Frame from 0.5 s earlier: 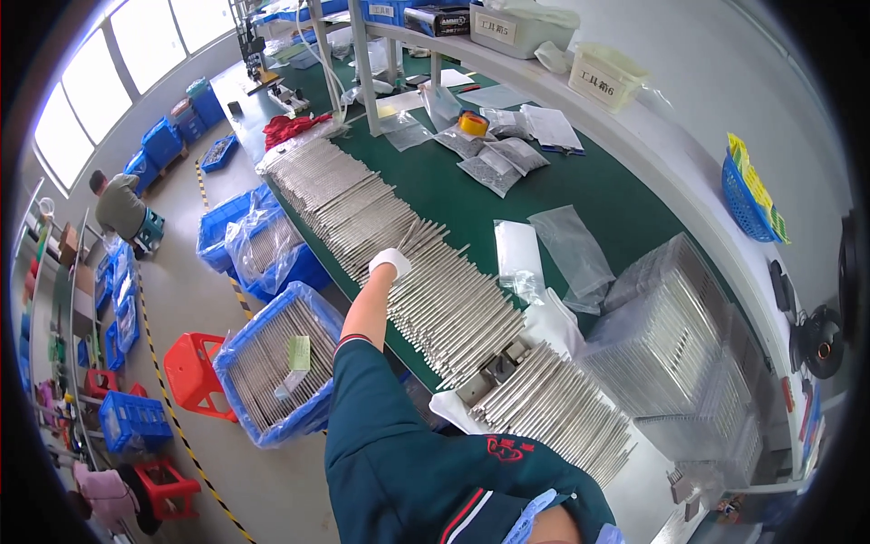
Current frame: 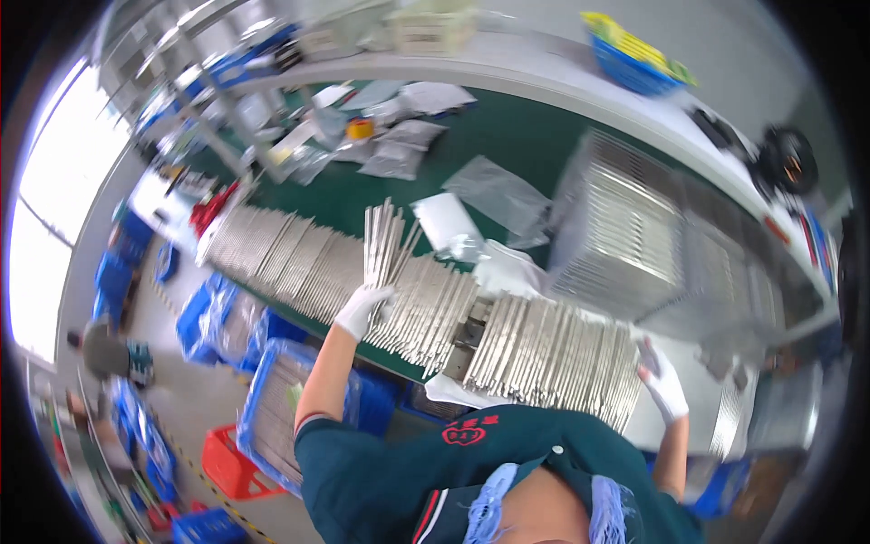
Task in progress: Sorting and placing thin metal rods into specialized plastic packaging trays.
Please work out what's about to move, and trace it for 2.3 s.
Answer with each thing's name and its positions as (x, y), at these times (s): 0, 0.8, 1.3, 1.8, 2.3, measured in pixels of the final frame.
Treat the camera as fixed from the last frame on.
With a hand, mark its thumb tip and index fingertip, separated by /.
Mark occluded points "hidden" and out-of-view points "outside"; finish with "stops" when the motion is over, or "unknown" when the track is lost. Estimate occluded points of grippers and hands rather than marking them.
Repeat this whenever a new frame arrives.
bundle of thin metal rods: (383, 258) (653, 396) (679, 384) (692, 413) (697, 407)
left hand: (393, 291)/(391, 298) (671, 391)/(665, 411) (677, 351)/(672, 369) (578, 359)/(572, 361) (573, 381)/(570, 380)
right hand: (636, 370)/(644, 340) (653, 400)/(659, 385) (674, 394)/(680, 385) (686, 417)/(696, 417) (689, 399)/(709, 408)

